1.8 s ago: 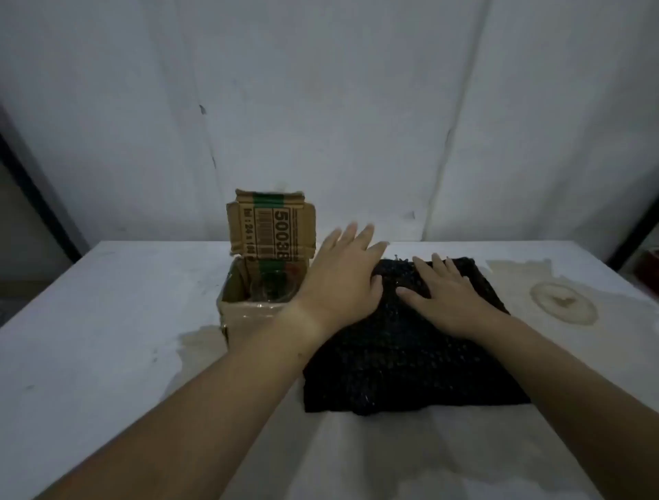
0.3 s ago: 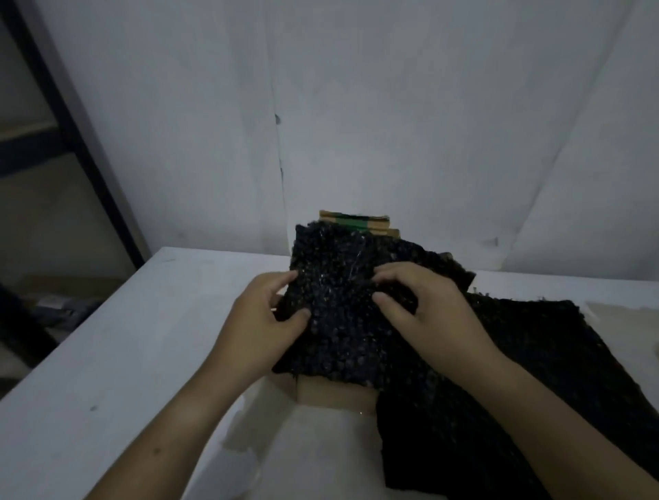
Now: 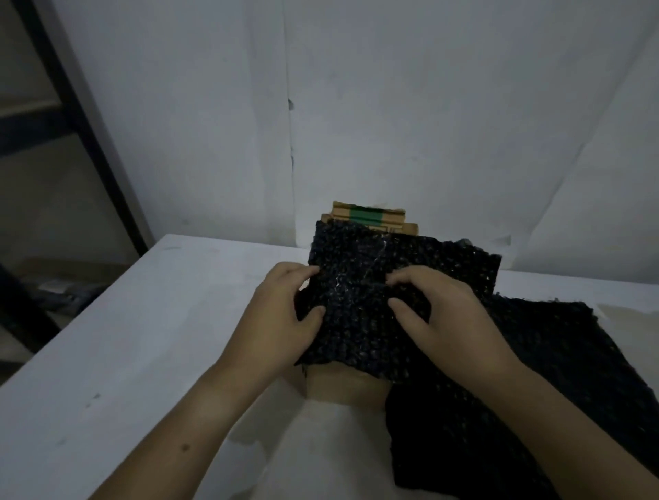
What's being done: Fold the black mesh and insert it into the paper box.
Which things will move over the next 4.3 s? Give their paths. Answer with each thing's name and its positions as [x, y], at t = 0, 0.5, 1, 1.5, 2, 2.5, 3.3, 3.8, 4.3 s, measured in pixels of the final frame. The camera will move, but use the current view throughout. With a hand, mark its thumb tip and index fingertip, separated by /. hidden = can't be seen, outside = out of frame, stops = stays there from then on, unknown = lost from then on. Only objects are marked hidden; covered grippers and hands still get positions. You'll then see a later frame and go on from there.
black mesh sheet: [381, 301] [489, 301] [489, 353] [495, 361] [511, 339] [357, 298] [359, 308] [363, 314] [354, 314]
left hand: [322, 303]/[322, 263] [459, 320]/[466, 308] [428, 378]/[448, 340] [424, 386]/[443, 341] [474, 344]/[490, 304] [334, 319]/[339, 279] [353, 337]/[345, 312] [331, 342]/[332, 308] [335, 338]/[323, 328]
right hand: [389, 302]/[384, 282] [529, 296]/[527, 287] [532, 371]/[533, 327] [553, 376]/[559, 356] [558, 353]/[550, 342] [379, 304]/[374, 294] [370, 345]/[378, 318] [392, 324]/[391, 294] [375, 308]/[380, 314]

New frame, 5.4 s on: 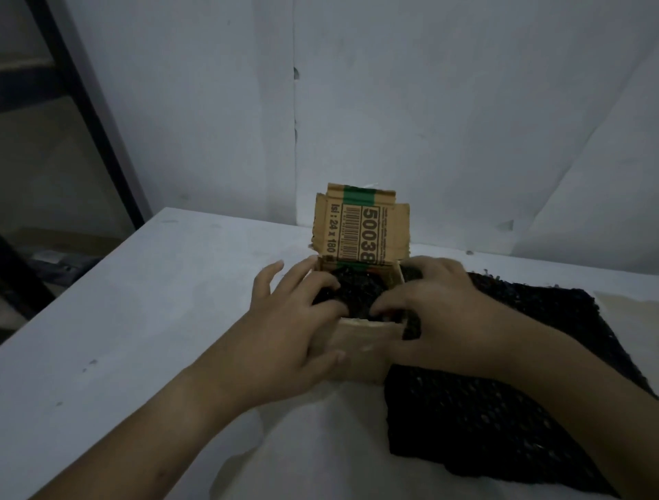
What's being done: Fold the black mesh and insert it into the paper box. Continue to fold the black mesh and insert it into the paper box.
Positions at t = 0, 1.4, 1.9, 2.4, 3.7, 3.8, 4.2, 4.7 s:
black mesh sheet: hidden hidden hidden hidden [488, 355] [488, 355] [488, 355] [504, 355]
left hand: [348, 353]/[349, 309] [340, 294]/[338, 270] [344, 344]/[323, 339] [354, 319]/[347, 286] [338, 284]/[346, 247] [357, 279]/[365, 244] [483, 382]/[497, 337] [452, 369]/[453, 352]
right hand: [371, 343]/[365, 313] [373, 308]/[383, 278] [368, 362]/[396, 342] [373, 316]/[359, 268] [382, 298]/[372, 262] [396, 291]/[379, 250] [484, 362]/[492, 306] [560, 373]/[562, 378]

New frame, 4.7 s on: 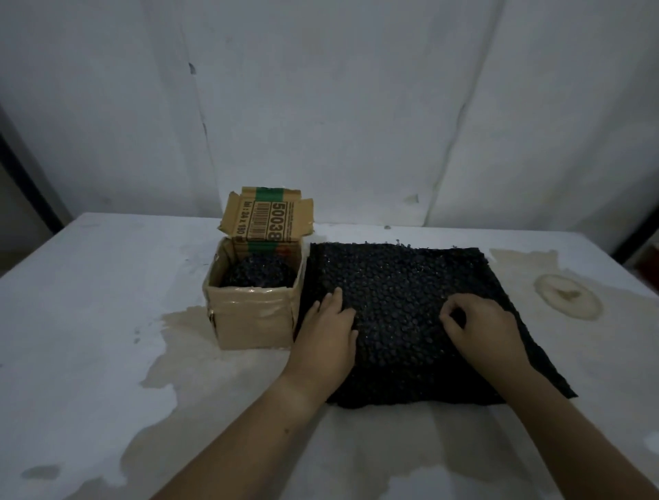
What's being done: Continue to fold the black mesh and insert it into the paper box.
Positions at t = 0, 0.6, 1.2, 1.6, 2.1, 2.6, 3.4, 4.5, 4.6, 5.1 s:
black mesh sheet: [398, 306] [400, 267] [254, 259] [258, 266] [263, 266] [249, 268] [240, 262] [241, 258] [241, 252] [257, 264]
left hand: [353, 323]/[356, 310] [333, 240]/[358, 242] [222, 267]/[231, 237] [231, 277]/[254, 260] [245, 276]/[249, 275] [230, 270]/[254, 229] [228, 282]/[254, 237] [236, 288]/[223, 311] [230, 264]/[232, 290] [236, 279]/[244, 226]
right hand: [444, 315]/[444, 318] [452, 287]/[447, 270] [287, 252]/[284, 249] [278, 275]/[281, 258] [284, 270]/[272, 246] [275, 271]/[265, 244] [267, 284]/[262, 271] [263, 306]/[258, 305] [262, 286]/[256, 290] [267, 278]/[258, 244]

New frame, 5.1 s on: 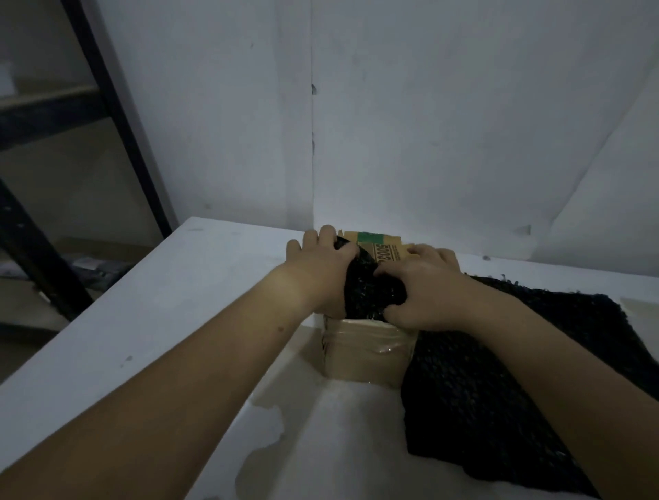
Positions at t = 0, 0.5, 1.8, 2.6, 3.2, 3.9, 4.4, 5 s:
black mesh sheet: [367, 291] [372, 297] [374, 300] [376, 302] [365, 300] stops
black mesh sheet: hidden hidden hidden hidden [505, 360] [505, 360] [511, 366] [589, 308]
left hand: [345, 304]/[354, 249] [343, 312]/[357, 285] [343, 312]/[357, 282] [355, 324]/[364, 279] [402, 261]/[394, 248] [471, 397]/[460, 367] [482, 405]/[471, 384] [527, 348]/[485, 353]
right hand: [383, 309]/[368, 269] [388, 322]/[376, 274] [393, 314]/[375, 268] [398, 320]/[386, 281] [398, 289]/[390, 250] [554, 389]/[554, 376] [573, 382]/[575, 391] outside

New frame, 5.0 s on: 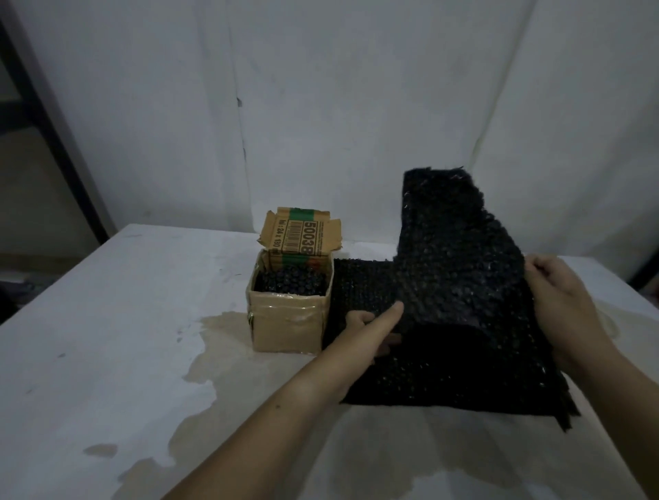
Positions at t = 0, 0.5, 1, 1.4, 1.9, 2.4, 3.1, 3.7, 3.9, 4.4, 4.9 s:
black mesh sheet: [463, 273] [327, 226] [305, 276] [305, 276] [307, 280] [312, 283] [307, 287] [308, 285] [306, 286] [302, 282] [301, 287]
left hand: [402, 300]/[384, 314] [254, 223]/[237, 190] [259, 261]/[262, 214] [278, 279]/[292, 264] [262, 274]/[287, 266] [267, 284]/[287, 273] [270, 283]/[288, 275] [268, 283]/[281, 278] [266, 284]/[280, 278] [270, 284]/[285, 279] [270, 284]/[290, 278]
right hand: [522, 259]/[510, 269] [383, 192]/[378, 198] [299, 277]/[302, 263] [306, 280]/[305, 263] [316, 281]/[310, 266] [322, 265]/[322, 247] [321, 280]/[320, 281] [317, 261]/[312, 248] [316, 260]/[319, 266] [298, 271]/[308, 260] [300, 273]/[317, 280]

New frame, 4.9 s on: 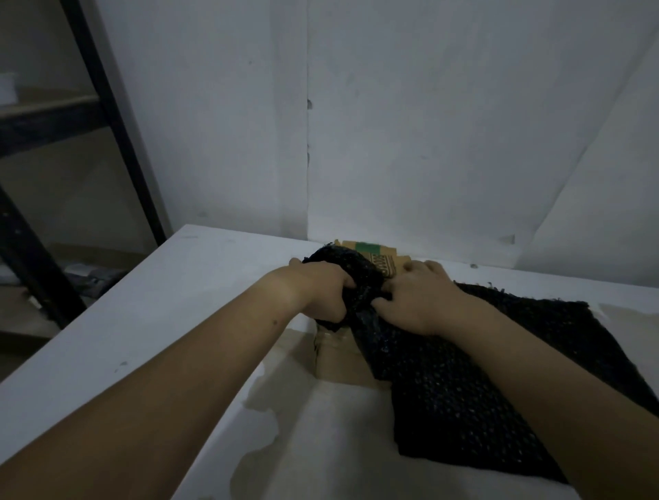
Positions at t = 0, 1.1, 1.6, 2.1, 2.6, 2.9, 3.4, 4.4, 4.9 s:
black mesh sheet: [362, 307] [367, 303] [370, 294] [362, 290] [360, 287] [361, 290] [367, 291] [361, 290] [368, 299]
left hand: [339, 308]/[358, 301] [338, 308]/[363, 293] [371, 303]/[379, 297] [340, 316]/[343, 290] [347, 303]/[342, 307] [355, 322]/[338, 326] [340, 308]/[339, 305] [342, 310]/[344, 264] [340, 306]/[357, 275]
right hand: [372, 297]/[387, 304] [389, 371]/[404, 354] [381, 351]/[393, 338] [388, 363]/[394, 301] [393, 373]/[406, 362] [386, 362]/[399, 348] [359, 352]/[381, 350] [380, 333]/[396, 297] [370, 345]/[390, 294]

